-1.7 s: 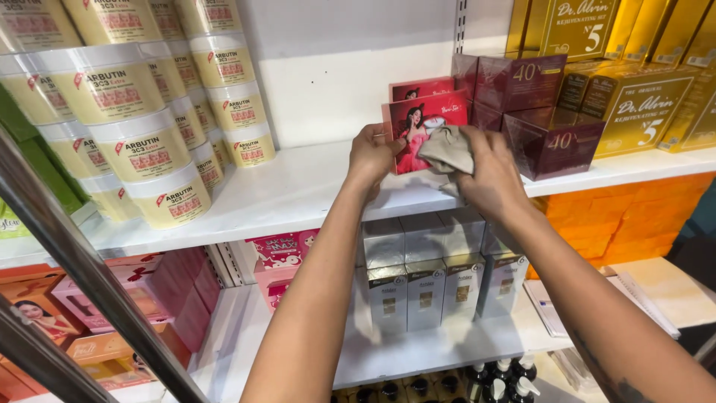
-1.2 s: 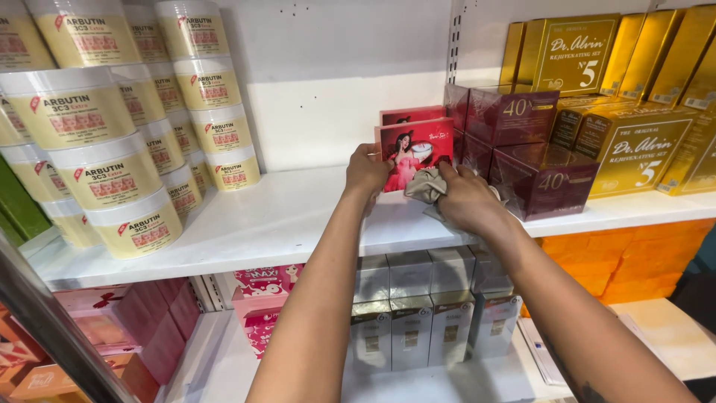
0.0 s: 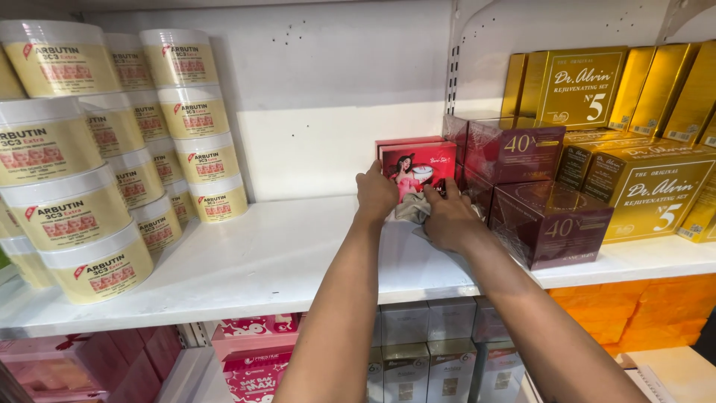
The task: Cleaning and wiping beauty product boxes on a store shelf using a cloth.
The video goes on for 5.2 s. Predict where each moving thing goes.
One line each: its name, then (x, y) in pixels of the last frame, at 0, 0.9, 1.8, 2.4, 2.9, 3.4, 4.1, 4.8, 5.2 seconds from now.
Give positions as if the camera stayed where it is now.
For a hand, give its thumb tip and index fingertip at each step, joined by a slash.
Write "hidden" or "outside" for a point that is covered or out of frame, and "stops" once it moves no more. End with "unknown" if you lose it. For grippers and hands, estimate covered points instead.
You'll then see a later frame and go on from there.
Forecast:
beige cleaning cloth: (414, 208) (414, 206) (422, 222) outside outside outside outside outside outside
left hand: (387, 182)/(381, 161) (384, 189)/(376, 176) (373, 245)/(374, 237) outside/(554, 376) outside outside outside outside outside
right hand: (434, 225)/(427, 185) (427, 224)/(424, 188) (436, 236)/(433, 224) outside outside outside outside outside outside

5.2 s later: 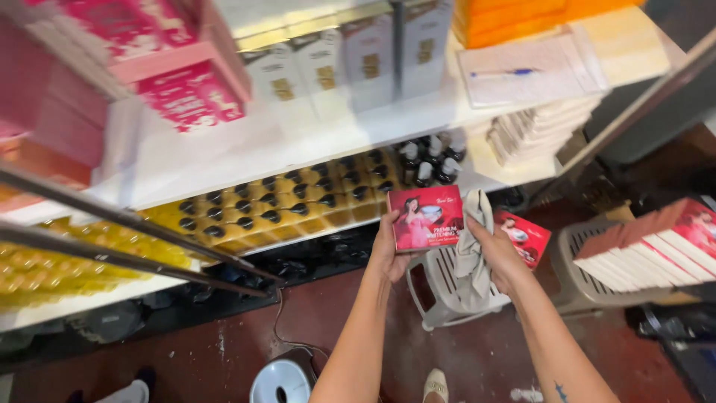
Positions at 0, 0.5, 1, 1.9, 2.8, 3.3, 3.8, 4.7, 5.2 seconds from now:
beige cleaning cloth: (473, 246) (318, 223) (347, 196) (357, 198) (400, 192) (296, 211) (394, 200) (409, 171) (318, 177)
red whitening set box: (426, 218) (368, 215) (314, 231) (323, 228) (328, 218) (378, 218) (325, 214) (315, 200) (311, 221)
left hand: (395, 211)/(414, 210) (316, 225)/(344, 210) (297, 217)/(329, 211) (303, 212)/(335, 209) (318, 207)/(338, 203) (325, 204)/(348, 200) (299, 195)/(335, 193) (286, 184)/(323, 182) (294, 187)/(336, 188)
right hand: (472, 219)/(463, 218) (311, 237)/(317, 200) (347, 194)/(348, 167) (359, 197)/(359, 165) (393, 175)/(400, 173) (310, 211)/(305, 178) (389, 189)/(386, 165) (416, 161)/(418, 152) (320, 198)/(321, 165)

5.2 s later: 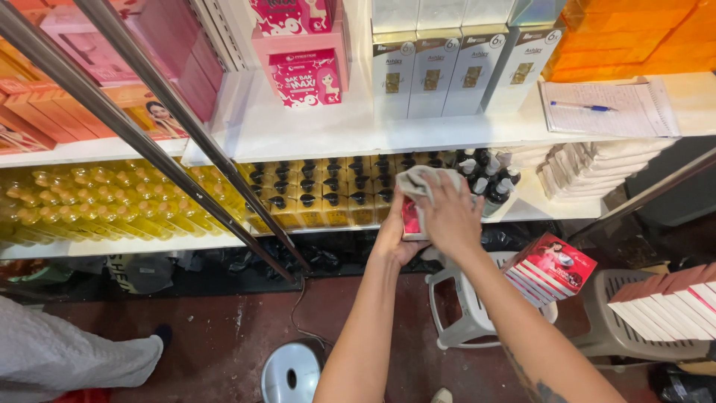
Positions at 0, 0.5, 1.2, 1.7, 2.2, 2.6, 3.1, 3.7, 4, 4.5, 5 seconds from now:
beige cleaning cloth: (423, 181) (496, 202) outside outside outside outside outside outside outside outside outside
red whitening set box: (416, 217) (459, 157) outside outside outside outside outside outside outside outside outside
left hand: (396, 187)/(425, 195) (409, 136)/(439, 142) outside outside outside outside outside outside outside outside outside
right hand: (422, 200)/(425, 172) (511, 160)/(488, 159) outside outside outside outside outside outside outside outside outside

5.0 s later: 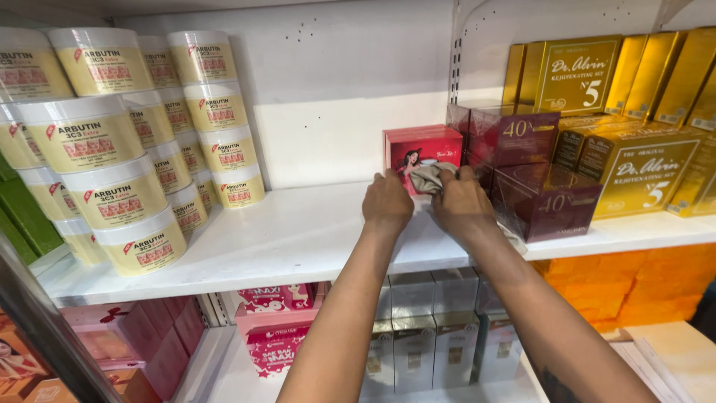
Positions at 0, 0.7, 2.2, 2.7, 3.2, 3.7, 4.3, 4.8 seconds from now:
beige cleaning cloth: (430, 178) (604, 307) outside outside outside outside outside outside
red whitening set box: (424, 160) (446, 165) stops
left hand: (397, 191)/(392, 180) (588, 356)/(565, 279) outside outside outside outside outside outside
right hand: (439, 197)/(444, 176) (629, 367)/(608, 310) outside outside outside outside outside outside

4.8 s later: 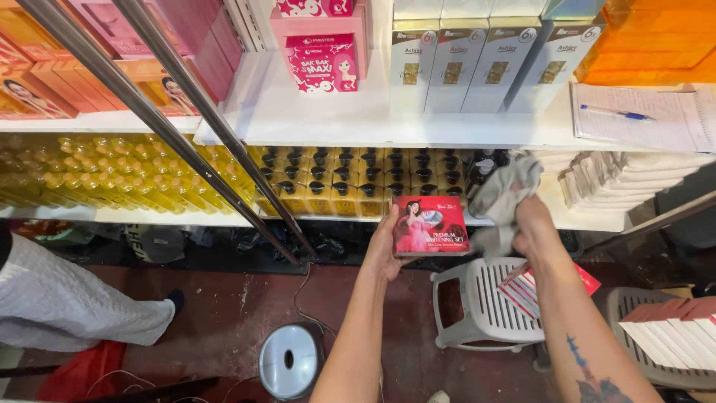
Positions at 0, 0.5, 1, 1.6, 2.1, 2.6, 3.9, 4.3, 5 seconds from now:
beige cleaning cloth: (503, 199) (410, 197) (489, 218) (475, 252) (456, 152) (457, 211) outside outside outside
red whitening set box: (430, 225) (457, 215) (439, 211) (418, 195) (424, 199) (430, 210) outside outside outside
left hand: (393, 206)/(408, 209) (403, 210)/(418, 204) (398, 192)/(420, 201) (385, 184)/(396, 189) (407, 183)/(420, 187) (407, 193)/(415, 197) outside outside outside
right hand: (511, 186)/(499, 183) (400, 225)/(406, 195) (490, 193)/(477, 194) (494, 219)/(472, 218) (449, 169)/(449, 155) (457, 189)/(469, 171) outside outside outside

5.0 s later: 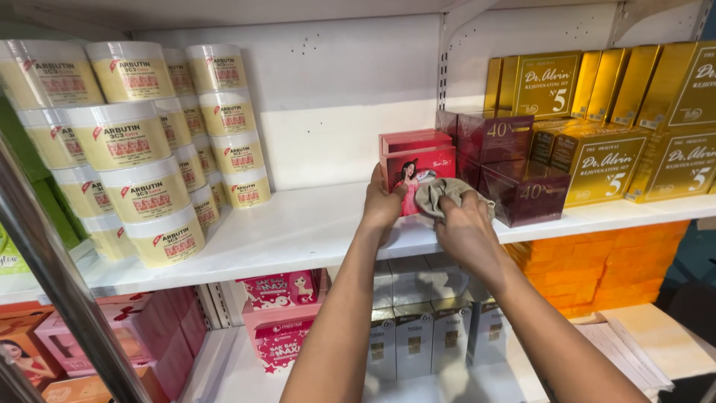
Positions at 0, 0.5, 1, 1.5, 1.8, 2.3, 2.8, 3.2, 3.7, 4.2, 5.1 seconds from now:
beige cleaning cloth: (441, 196) (438, 191) (429, 188) (422, 187) (421, 184) (425, 184) (514, 271) outside outside outside outside
left hand: (406, 185)/(398, 164) (403, 189)/(370, 160) (403, 194)/(368, 160) (393, 198)/(369, 172) (392, 182)/(373, 173) (392, 187)/(371, 166) (521, 274)/(489, 220) outside outside outside outside
right hand: (440, 221)/(441, 200) (440, 215)/(438, 194) (438, 212)/(430, 191) (434, 208)/(425, 186) (432, 209)/(424, 184) (432, 207)/(425, 183) (514, 300)/(522, 266) outside outside outside outside

